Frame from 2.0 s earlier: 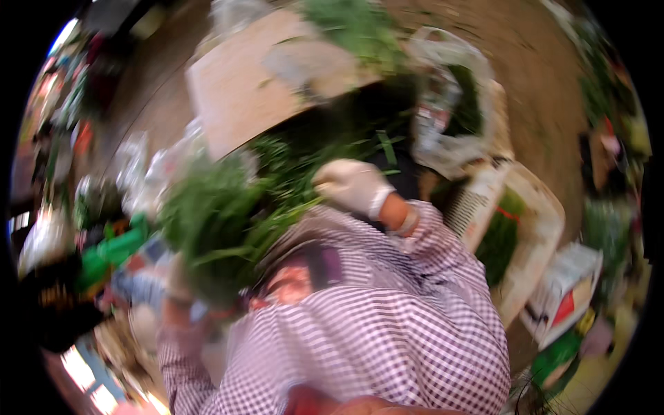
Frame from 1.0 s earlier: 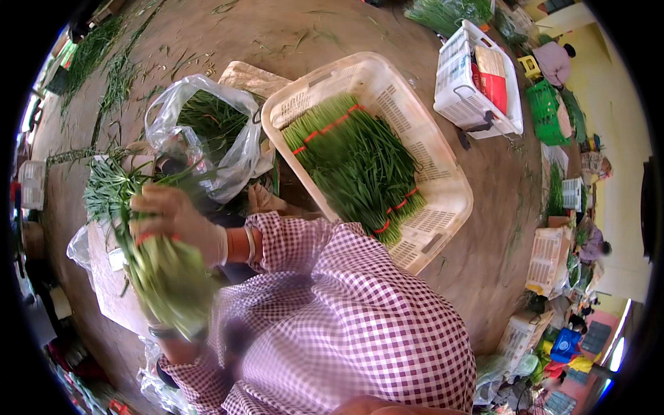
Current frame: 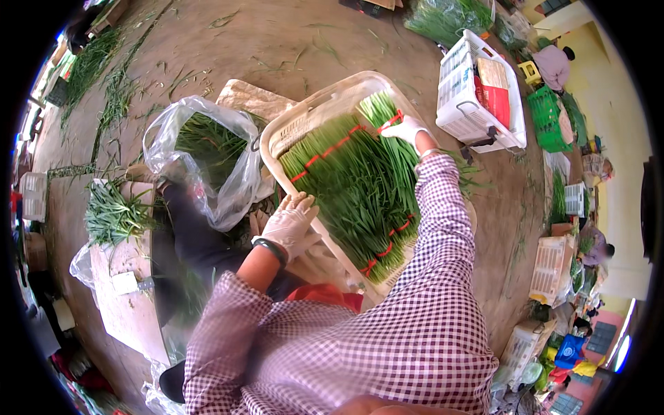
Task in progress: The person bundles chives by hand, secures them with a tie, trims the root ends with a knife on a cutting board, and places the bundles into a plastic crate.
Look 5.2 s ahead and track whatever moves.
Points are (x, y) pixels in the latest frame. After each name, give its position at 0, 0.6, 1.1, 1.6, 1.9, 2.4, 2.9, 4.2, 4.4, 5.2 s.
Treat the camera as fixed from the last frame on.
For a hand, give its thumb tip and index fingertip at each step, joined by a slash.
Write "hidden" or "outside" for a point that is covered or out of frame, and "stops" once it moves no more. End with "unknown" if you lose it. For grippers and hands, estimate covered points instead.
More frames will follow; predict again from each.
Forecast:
chive bundle tied with red band: (402, 158) (371, 134) (372, 139) (378, 145) (352, 140) stops
untied bunch of chives: (114, 215) (114, 215) (114, 215) (114, 215) (114, 215) (114, 215) (114, 215) (71, 261) (74, 292) (75, 255)
left hand: (318, 236)/(316, 208) (320, 199)/(311, 206) (322, 203)/(315, 206) (321, 200)/(313, 205) (319, 200)/(313, 205) (324, 198)/(316, 203) (194, 269)/(194, 257) (106, 249)/(101, 247) (108, 256)/(101, 257) (86, 249)/(80, 245)
right hand: (384, 132)/(387, 119) (360, 138)/(379, 123) (367, 138)/(377, 131) (359, 145)/(379, 132) (345, 135)/(362, 121) (317, 155)/(332, 135) (345, 134)/(351, 127) (121, 268)/(104, 247) (103, 272)/(82, 248) (72, 273)/(68, 261)

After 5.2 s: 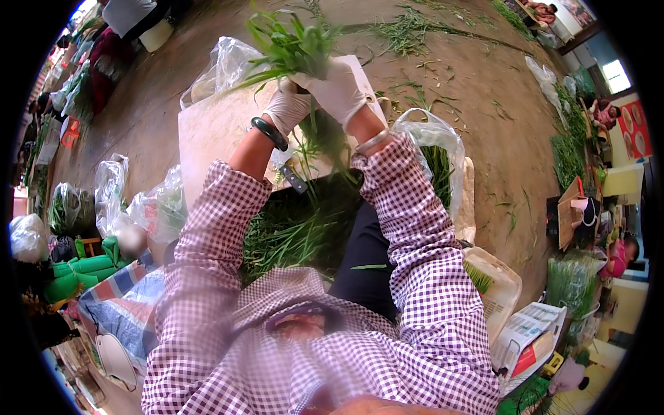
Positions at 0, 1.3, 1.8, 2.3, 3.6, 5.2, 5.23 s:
untied bunch of chives: (306, 73) (375, 131) (384, 154) (393, 165) (424, 195) (421, 218) (414, 217)
left hand: (326, 95)/(322, 80) (262, 180)/(301, 170) (286, 224)/(301, 200) (313, 237)/(319, 212) (289, 223)/(294, 235) (301, 228)/(316, 227) (298, 226)/(320, 222)
right hand: (293, 79)/(300, 64) (458, 79)/(446, 83) (474, 102)/(463, 108) (485, 116)/(474, 117) (520, 144)/(503, 144) (536, 166)/(521, 160) (526, 164)/(511, 159)

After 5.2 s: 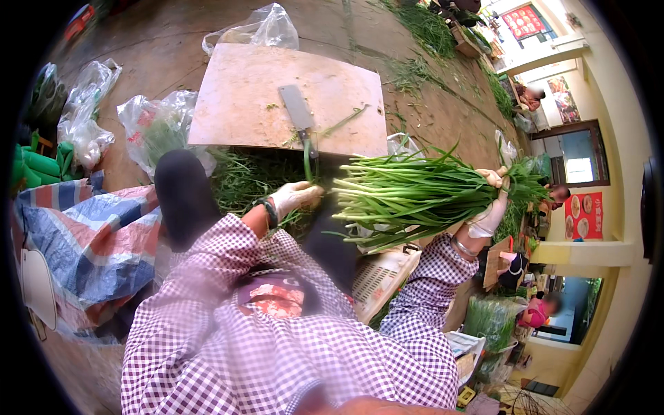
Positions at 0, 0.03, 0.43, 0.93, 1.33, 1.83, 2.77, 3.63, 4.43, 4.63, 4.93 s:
untied bunch of chives: (425, 194) (420, 193) (409, 202) (416, 203) (413, 203) (408, 206) (416, 209) (405, 199) (408, 210) stops
left hand: (312, 183)/(319, 189) (316, 178)/(328, 184) (329, 176)/(338, 181) (309, 176)/(308, 172) (322, 194)/(329, 171) (331, 193)/(331, 200) (313, 210)/(310, 207) (337, 176)/(351, 184) (346, 180)/(356, 183) (346, 177)/(355, 181) (338, 180)/(330, 190)
right hand: (509, 174)/(501, 168) (503, 172)/(495, 167) (493, 178)/(488, 174) (502, 186)/(496, 183) (498, 187)/(493, 182) (493, 188)/(488, 183) (501, 194)/(498, 191) (474, 186)/(474, 178) (485, 193)/(485, 185) (485, 193)/(486, 187) (488, 195)/(490, 190)

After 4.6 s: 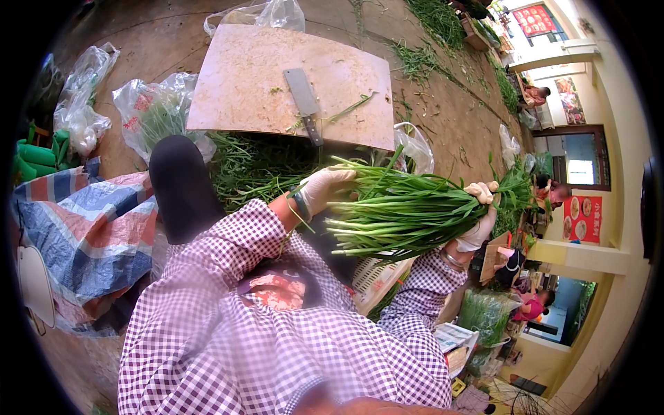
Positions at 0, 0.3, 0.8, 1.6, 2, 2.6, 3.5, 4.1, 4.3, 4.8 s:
untied bunch of chives: (415, 207) (418, 209) (427, 212) (424, 206) (412, 194) (405, 192) (424, 180) (416, 189) stops
left hand: (353, 169)/(361, 172) (345, 171)/(335, 181) (306, 174)/(300, 181) (330, 184)/(328, 191) (345, 191)/(370, 201) (346, 182)/(363, 187) (313, 181)/(316, 188) (345, 199)/(363, 193) (345, 188)/(364, 189) (346, 194)/(361, 188)
right hand: (494, 194)/(496, 188) (498, 197)/(500, 191) (507, 206)/(511, 198) (502, 199)/(506, 190) (487, 190)/(484, 182) (471, 181)/(467, 178) (489, 177)/(484, 175) (498, 189)/(498, 178) (491, 187)/(489, 176) (486, 186)/(488, 177)

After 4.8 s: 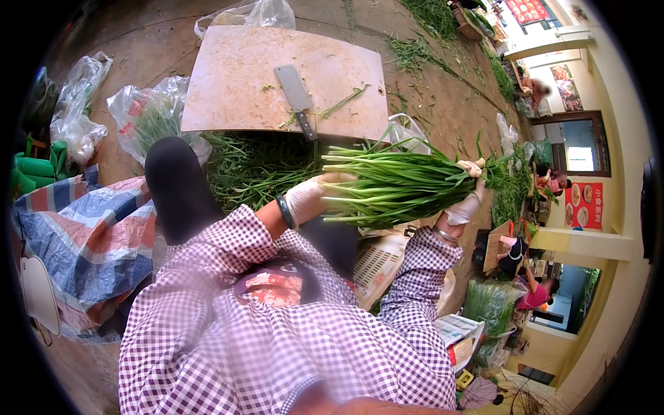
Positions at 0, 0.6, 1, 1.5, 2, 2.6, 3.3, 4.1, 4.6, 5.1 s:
untied bunch of chives: (410, 184) (426, 191) (425, 197) (410, 195) (412, 199) (410, 189) (393, 170) (412, 151) (411, 153) (414, 159)
left hand: (340, 186)/(356, 180) (322, 184)/(328, 188) (302, 193)/(313, 184) (336, 189)/(342, 182) (337, 185)/(343, 183) (326, 179)/(353, 180) (329, 165)/(348, 170) (341, 179)/(348, 170) (339, 174)/(339, 185) (323, 186)/(326, 190)
right hand: (483, 173)/(484, 163) (499, 191)/(504, 179) (497, 192)/(503, 184) (483, 180)/(488, 175) (494, 186)/(491, 181) (484, 177)/(481, 170) (467, 155)/(464, 153) (486, 145)/(482, 142) stops

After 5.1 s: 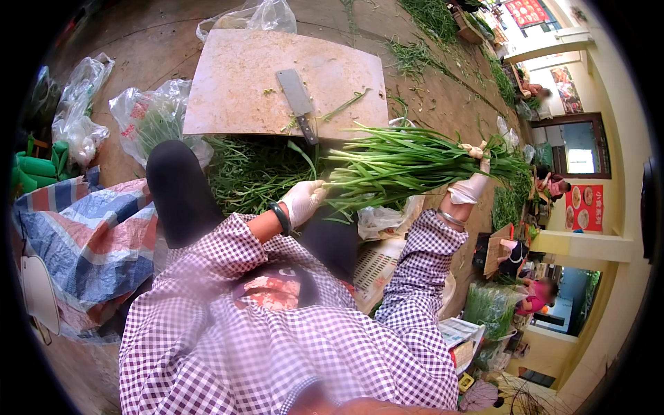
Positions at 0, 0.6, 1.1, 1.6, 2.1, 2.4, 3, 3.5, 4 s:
untied bunch of chives: (415, 163) (422, 166) (415, 167) (411, 163) (408, 166) (400, 164) (406, 146) (403, 139) (401, 143)
left hand: (324, 190)/(327, 193) (317, 202)/(320, 192) (338, 184)/(337, 180) (330, 175)/(332, 176) (333, 189)/(341, 171) (327, 158)/(354, 169) (308, 168)/(311, 169) (344, 175)/(347, 182) (329, 161)/(330, 154)
right hand: (488, 152)/(483, 143) (495, 161)/(494, 148) (489, 154)/(488, 145) (492, 149)/(488, 141) (492, 157)/(489, 144) (479, 149)/(473, 145) (479, 135)/(474, 135) (479, 123)/(470, 124) (476, 128)/(469, 117)

